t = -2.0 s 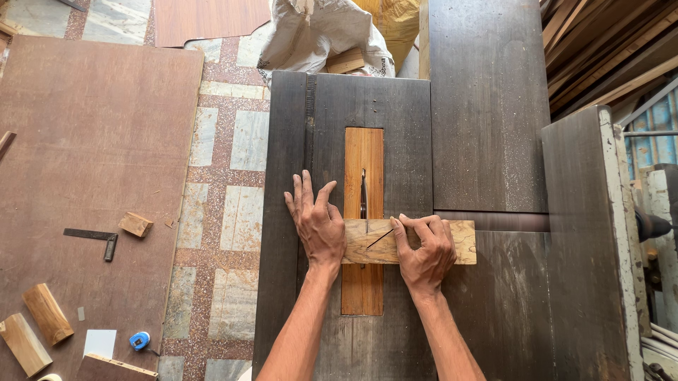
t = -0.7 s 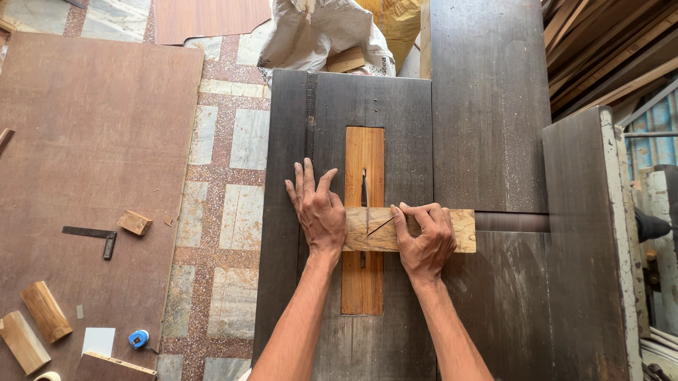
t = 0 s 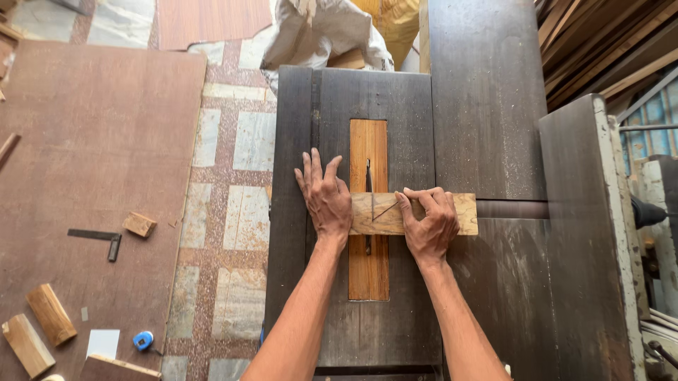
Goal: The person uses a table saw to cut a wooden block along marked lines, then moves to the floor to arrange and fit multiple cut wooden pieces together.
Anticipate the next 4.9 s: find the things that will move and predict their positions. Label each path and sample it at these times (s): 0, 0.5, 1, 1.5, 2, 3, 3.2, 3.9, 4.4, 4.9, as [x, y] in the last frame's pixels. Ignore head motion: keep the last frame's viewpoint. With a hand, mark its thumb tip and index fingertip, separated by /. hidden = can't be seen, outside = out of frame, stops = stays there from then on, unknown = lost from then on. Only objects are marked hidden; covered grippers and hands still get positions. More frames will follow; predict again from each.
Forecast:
notched wooden block: [409, 214] [407, 292] [373, 305] [364, 326] [375, 361] [331, 306] [331, 306] outside [244, 360] [214, 347]
small triangular wooden wedge: hidden [390, 296] [366, 334] [479, 342] outside stops
left hand: [331, 181]/[337, 159] [343, 246]/[335, 220] [319, 328]/[325, 278] [339, 361]/[350, 305] outside/[331, 353] [218, 336]/[218, 314] [221, 328]/[222, 305] [259, 366]/[253, 338] [242, 344]/[235, 336] [202, 328]/[204, 331]
right hand: [398, 195]/[408, 194] [402, 277]/[410, 267] [352, 297]/[359, 275] [473, 314]/[487, 308] outside/[362, 361] [386, 341]/[399, 304] [378, 352]/[392, 313] outside/[285, 366] [313, 360]/[317, 324] [423, 323]/[436, 306]

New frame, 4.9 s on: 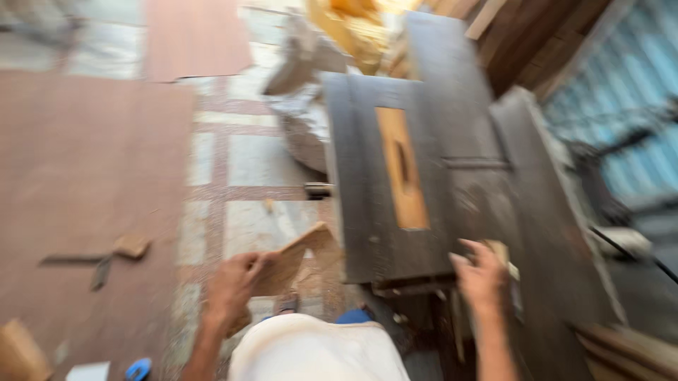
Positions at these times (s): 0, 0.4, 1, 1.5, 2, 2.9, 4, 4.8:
notched wooden block: [284, 270] [296, 278] outside outside outside [164, 286] [160, 297] [152, 341]
small triangular wooden wedge: [498, 252] [411, 270] [309, 292] [246, 354] outside hidden hidden outside
left hand: [271, 259]/[266, 269] [282, 274]/[279, 301] outside outside outside [189, 299]/[184, 293] [177, 307]/[158, 308] outside
right hand: [454, 254]/[463, 239] [380, 236]/[383, 221] [321, 274]/[312, 256] [267, 330]/[259, 315] [186, 379]/[188, 350] [322, 229]/[320, 212] [246, 284]/[247, 279] [171, 322]/[140, 322]

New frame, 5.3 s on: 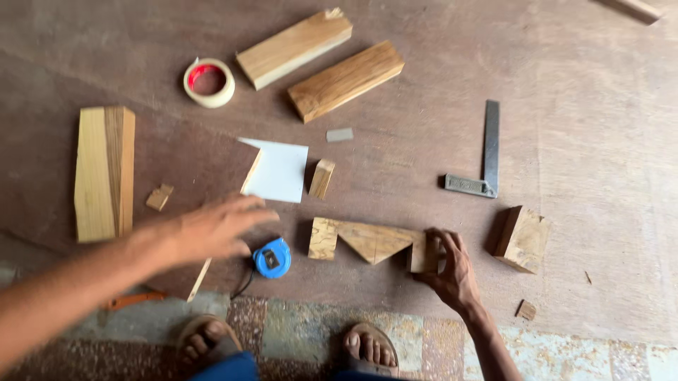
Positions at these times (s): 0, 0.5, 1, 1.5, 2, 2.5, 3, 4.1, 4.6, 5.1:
notched wooden block: [374, 242] [381, 248] [384, 256] [388, 257] [382, 258] [378, 258] [378, 258] [381, 258] stops
pencil-marked two-tone wooden plank: [105, 174] [105, 174] [92, 163] [168, 187] [212, 197] [275, 203] [305, 205] [366, 200] stops
left hand: [248, 256]/[283, 214] [331, 231]/[323, 192] [128, 203]/[47, 180] [103, 233]/[172, 221] [153, 228]/[214, 230] [212, 218]/[256, 232] [248, 208]/[286, 227] [333, 205]/[312, 192] [333, 233]/[327, 208] [341, 293]/[339, 244]
right hand: [410, 275]/[428, 230] [444, 249]/[424, 272] [434, 279]/[440, 235] [433, 275]/[440, 236] [421, 287]/[434, 239] [413, 287]/[431, 234] [417, 289]/[433, 235] [409, 282]/[441, 238] [412, 281]/[449, 238] [422, 276]/[455, 241]

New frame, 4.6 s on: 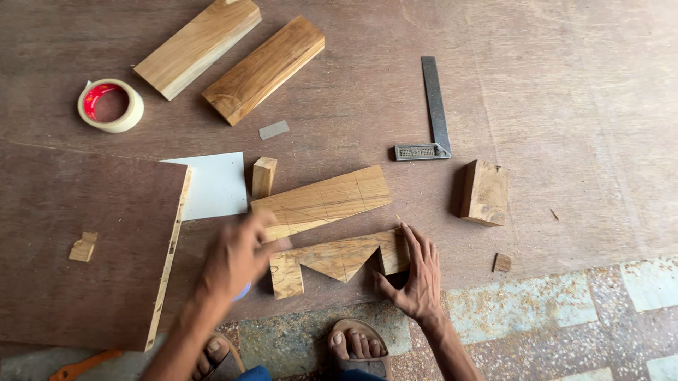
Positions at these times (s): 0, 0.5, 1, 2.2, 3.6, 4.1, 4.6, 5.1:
notched wooden block: [339, 259] [343, 262] [343, 261] [444, 225] [447, 212] [447, 213] [452, 214] [453, 210]
left hand: [284, 247]/[273, 222] [307, 307]/[296, 255] [270, 248]/[284, 281] [332, 284]/[336, 267] [325, 108]/[324, 97] [302, 103]/[304, 91] [289, 101]/[288, 89] [284, 100]/[283, 91]
right hand: [376, 276]/[405, 225] [385, 270]/[412, 225] [395, 259]/[407, 234] [444, 238]/[453, 234] [472, 320]/[469, 301] [454, 297]/[459, 286] [484, 266]/[503, 255] [487, 255]/[511, 247]

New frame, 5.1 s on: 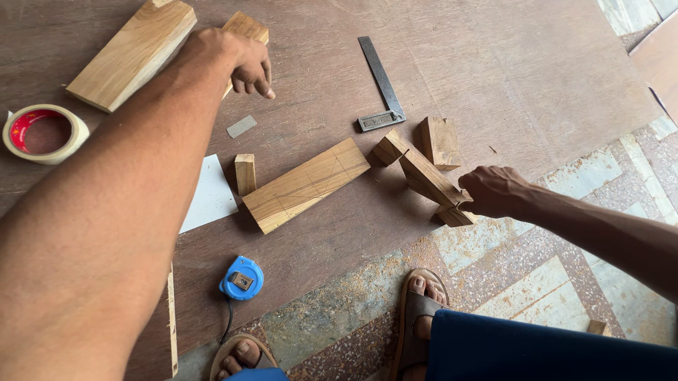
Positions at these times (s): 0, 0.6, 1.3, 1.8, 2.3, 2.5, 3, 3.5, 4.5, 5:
notched wooden block: [425, 178] [425, 178] [426, 179] [428, 181] [428, 179] [431, 182] [421, 210] [420, 206] [380, 179] [383, 177]
small triangular wooden wedge: [246, 174] [246, 174] [246, 174] [246, 174] [246, 174] [256, 175] [320, 156] [358, 216] [344, 208] [370, 230]
left hand: [268, 100]/[259, 92] [271, 99]/[262, 89] [269, 98]/[263, 86] [268, 99]/[261, 87] [275, 147]/[245, 131] [268, 166]/[259, 152] [310, 159]/[317, 141] [348, 222]/[348, 207] [322, 213]/[334, 200] [373, 214]/[381, 203]
right hand: [461, 206]/[476, 196] [467, 190]/[482, 194] [468, 199]/[464, 193] [457, 203]/[470, 191] [447, 207]/[447, 188] [453, 208]/[451, 190] [441, 238]/[429, 231] [432, 237]/[433, 222] [420, 175]/[413, 162] [498, 259]/[494, 244]

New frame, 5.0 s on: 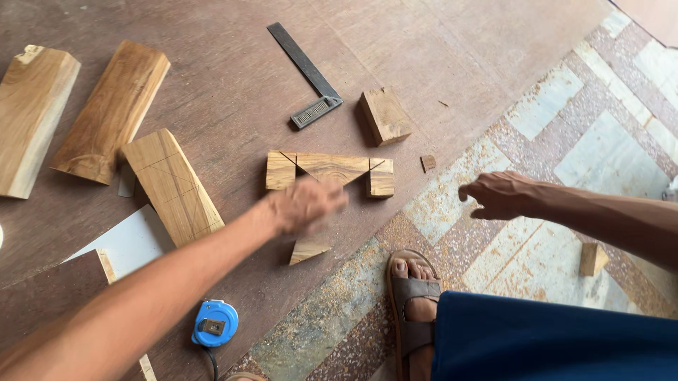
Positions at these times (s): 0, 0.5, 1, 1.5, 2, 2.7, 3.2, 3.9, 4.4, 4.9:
notched wooden block: [329, 173] [335, 176] [334, 174] [333, 174] [326, 150] [316, 150] [280, 145] hidden hidden hidden
left hand: [330, 214]/[336, 200] [341, 200]/[342, 155] [338, 196]/[348, 148] [340, 169]/[339, 154] [323, 154]/[326, 136] [329, 136]/[319, 125] [381, 139]/[387, 108] [378, 142]/[404, 121] [392, 158]/[419, 140] unknown
right hand: [469, 218]/[463, 202] [453, 266]/[446, 248] [446, 277]/[434, 264] [439, 279]/[428, 266] [437, 278]/[423, 263] [430, 276]/[420, 261] [463, 272]/[467, 282] outside outside outside

